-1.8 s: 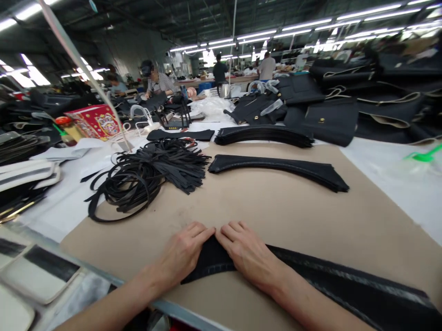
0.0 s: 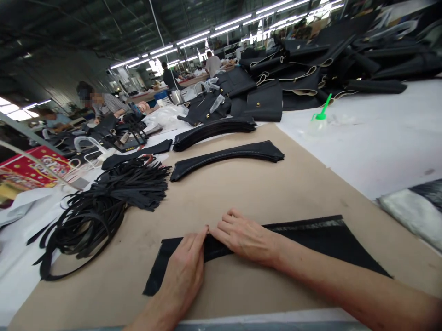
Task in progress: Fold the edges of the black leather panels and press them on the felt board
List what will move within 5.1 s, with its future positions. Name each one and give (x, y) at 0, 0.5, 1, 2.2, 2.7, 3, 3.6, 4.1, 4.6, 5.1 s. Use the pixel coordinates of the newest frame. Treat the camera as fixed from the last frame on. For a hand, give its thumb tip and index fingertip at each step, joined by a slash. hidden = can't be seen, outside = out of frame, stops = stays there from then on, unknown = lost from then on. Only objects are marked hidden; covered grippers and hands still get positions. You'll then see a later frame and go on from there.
curved black leather panel: (236, 242) (238, 240) (242, 239) (259, 239) (262, 237) (263, 237) (261, 234) (262, 236) (260, 240) (256, 243)
left hand: (199, 248)/(211, 230) (201, 250)/(219, 235) (223, 244)/(231, 233) (260, 245)/(263, 232) (268, 246)/(272, 228) (276, 246)/(274, 232) (279, 242)/(285, 226) (292, 245)/(298, 227) (299, 246)/(302, 225) (299, 250)/(301, 225)
right hand: (220, 237)/(219, 237) (246, 238)/(245, 239) (252, 236)/(247, 234) (277, 233)/(269, 230) (312, 232)/(292, 224) (327, 229)/(304, 218) (334, 221)/(319, 221) (359, 231)/(320, 217) (366, 234)/(327, 219) (359, 233)/(318, 217)

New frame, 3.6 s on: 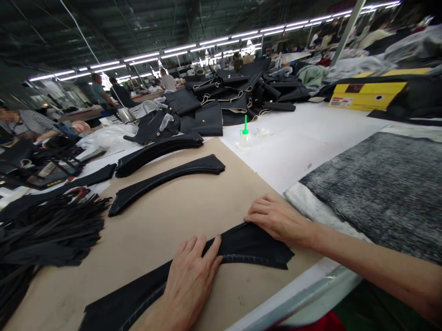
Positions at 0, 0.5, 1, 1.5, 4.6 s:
curved black leather panel: (198, 253) (199, 254) (199, 258) (197, 262) outside
left hand: (215, 254)/(220, 237) (227, 254)/(230, 234) (232, 252)/(233, 231) (233, 256)/(231, 231) (299, 242)/(311, 233)
right hand: (253, 221)/(245, 223) (270, 224)/(245, 220) (272, 225)/(249, 220) (267, 227)/(243, 220) outside

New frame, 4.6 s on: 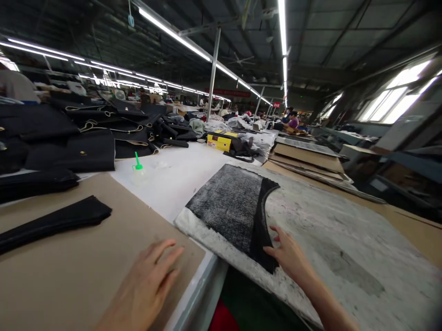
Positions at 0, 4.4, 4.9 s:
stack of curved black leather panels: (21, 233) outside outside
right hand: (269, 246)/(271, 229) outside (3, 251)/(10, 235)

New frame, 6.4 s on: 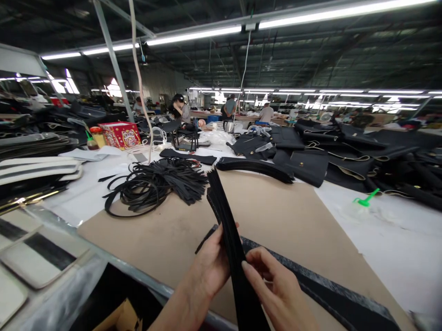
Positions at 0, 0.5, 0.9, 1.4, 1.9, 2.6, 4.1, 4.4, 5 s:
stack of curved black leather panels: (235, 257) (238, 260) (241, 262) (241, 262) (241, 263) stops
left hand: (229, 224)/(236, 226) (231, 229)/(239, 229) (233, 229)/(239, 229) (232, 228)/(240, 228) (231, 229)/(240, 229) (233, 229)/(242, 230) stops
right hand: (243, 262)/(242, 272) (251, 261)/(244, 255) (256, 270)/(252, 275) (258, 272)/(253, 275) (256, 275)/(251, 276) (258, 280)/(252, 278) (263, 287)/(254, 283) (263, 290)/(254, 281) (261, 290)/(253, 277)

